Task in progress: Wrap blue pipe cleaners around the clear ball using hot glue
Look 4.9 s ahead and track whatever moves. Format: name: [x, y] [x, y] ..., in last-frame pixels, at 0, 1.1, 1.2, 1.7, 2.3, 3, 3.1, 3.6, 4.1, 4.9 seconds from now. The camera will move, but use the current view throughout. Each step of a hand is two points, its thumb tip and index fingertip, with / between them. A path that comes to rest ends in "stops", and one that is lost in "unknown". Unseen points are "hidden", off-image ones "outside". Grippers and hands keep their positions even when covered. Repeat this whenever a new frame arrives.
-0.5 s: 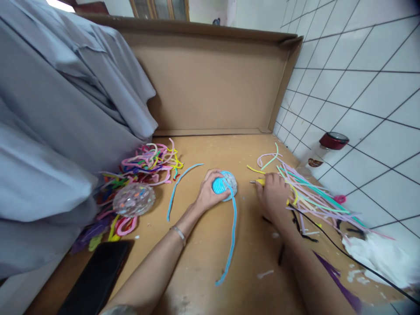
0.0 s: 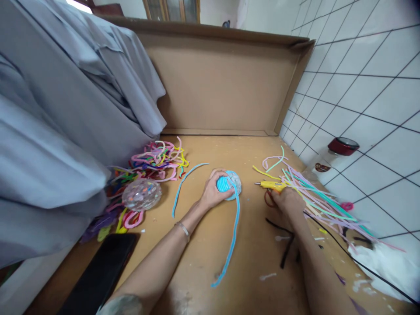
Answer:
yellow hot glue gun: [274, 186] [258, 178] [258, 178] [259, 177] [259, 177] [259, 178] [259, 178] [259, 178] [260, 178] [266, 176]
long blue pipe cleaner: [236, 233] [246, 233] [249, 237] [248, 233] [249, 235] [245, 237] [242, 236] [241, 236] [243, 236] [246, 237]
right hand: [272, 189]/[283, 194] [257, 185]/[263, 184] [256, 185]/[263, 184] [257, 185]/[264, 184] [259, 185]/[265, 183] [258, 185]/[264, 184] [258, 185]/[264, 184] [259, 185]/[265, 184] [259, 184]/[265, 185] [264, 183]/[270, 184]

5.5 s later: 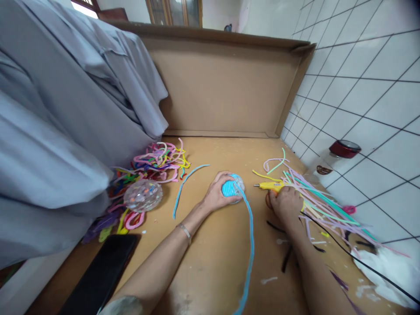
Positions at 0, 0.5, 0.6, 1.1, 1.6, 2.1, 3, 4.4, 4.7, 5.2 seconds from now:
long blue pipe cleaner: [252, 245] [256, 244] [264, 249] [259, 249] stops
left hand: [240, 199]/[235, 181] [240, 199]/[235, 181] [240, 199]/[235, 181] [240, 199]/[235, 182] [239, 200]/[236, 183] [234, 193]/[235, 183] [232, 188]/[235, 184] stops
right hand: [272, 189]/[280, 189] [242, 198]/[241, 192] [244, 197]/[239, 194] [246, 197]/[235, 194] [244, 198]/[232, 192] stops

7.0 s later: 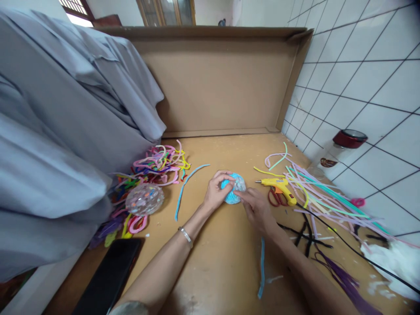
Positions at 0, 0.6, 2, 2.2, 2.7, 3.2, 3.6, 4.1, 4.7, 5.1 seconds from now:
left hand: [232, 183]/[234, 182] [229, 182]/[235, 182] [230, 183]/[237, 184] [230, 183]/[236, 184] [230, 184]/[236, 186] [232, 185]/[234, 181] [233, 186]/[237, 182] [240, 201]/[240, 182] [240, 205]/[241, 185] [240, 201]/[240, 182]

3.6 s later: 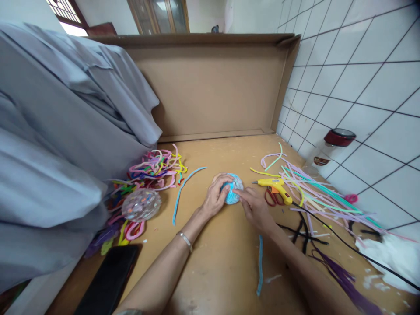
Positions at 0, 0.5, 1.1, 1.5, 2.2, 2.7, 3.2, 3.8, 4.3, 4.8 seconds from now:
clear ball partly wrapped in blue: [232, 189] [232, 189] [232, 189] [231, 190] [232, 193] [235, 197] stops
long blue pipe cleaner: [261, 248] [260, 247] [261, 246] [263, 246] [210, 237] [259, 236] [280, 226] [301, 222] [297, 222] [288, 228]
left hand: [229, 187]/[233, 183] [237, 202]/[235, 183] [237, 206]/[237, 186] [237, 202]/[235, 183] [236, 207]/[233, 181] [238, 210]/[241, 186] [241, 212]/[245, 190] [240, 212]/[244, 189] [239, 210]/[241, 186] [238, 210]/[241, 187]
right hand: [241, 197]/[230, 192] [241, 197]/[230, 191] [241, 196]/[231, 190] [239, 197]/[232, 189] [243, 193]/[241, 185] [241, 193]/[239, 191] [245, 190]/[242, 193] [244, 189]/[244, 193] [246, 191]/[246, 195] [242, 193]/[242, 192]

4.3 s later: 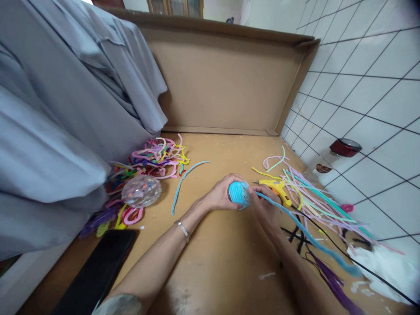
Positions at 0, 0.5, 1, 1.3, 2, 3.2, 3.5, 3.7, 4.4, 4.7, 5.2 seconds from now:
long blue pipe cleaner: [299, 224] [289, 229] [271, 212] [276, 233] [269, 245] [269, 242] [243, 244] [262, 239] [280, 223] [261, 216] [219, 184]
right hand: [250, 189]/[249, 193] [246, 191]/[246, 190] [250, 191]/[247, 190] [256, 187]/[251, 188] [248, 193]/[251, 202] [262, 185]/[258, 184] [269, 189]/[284, 191] [270, 189]/[284, 191] [244, 187]/[239, 189] [244, 185]/[243, 191] [239, 181]/[236, 179]

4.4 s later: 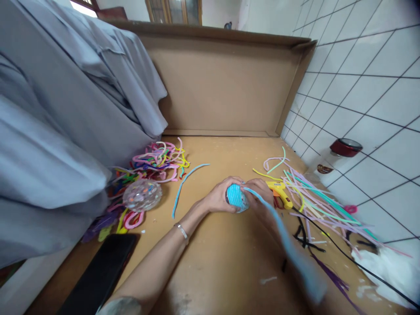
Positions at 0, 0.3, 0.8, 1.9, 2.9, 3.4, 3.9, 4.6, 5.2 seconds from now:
yellow hot glue gun: [278, 189] [278, 189] [278, 189] [276, 181] [265, 176] stops
long blue pipe cleaner: [280, 226] [261, 219] [217, 187] [232, 225] [262, 220] [267, 222] [268, 231] [274, 231] [274, 231]
left hand: [237, 211]/[243, 187] [237, 211]/[243, 188] [235, 207]/[238, 182] [235, 203]/[232, 179] [237, 205]/[237, 180] stops
right hand: [243, 189]/[239, 191] [243, 188]/[242, 193] [237, 184]/[235, 182] [273, 187]/[283, 188] [263, 185]/[271, 184] [262, 185]/[271, 185] [262, 185]/[273, 189] stops

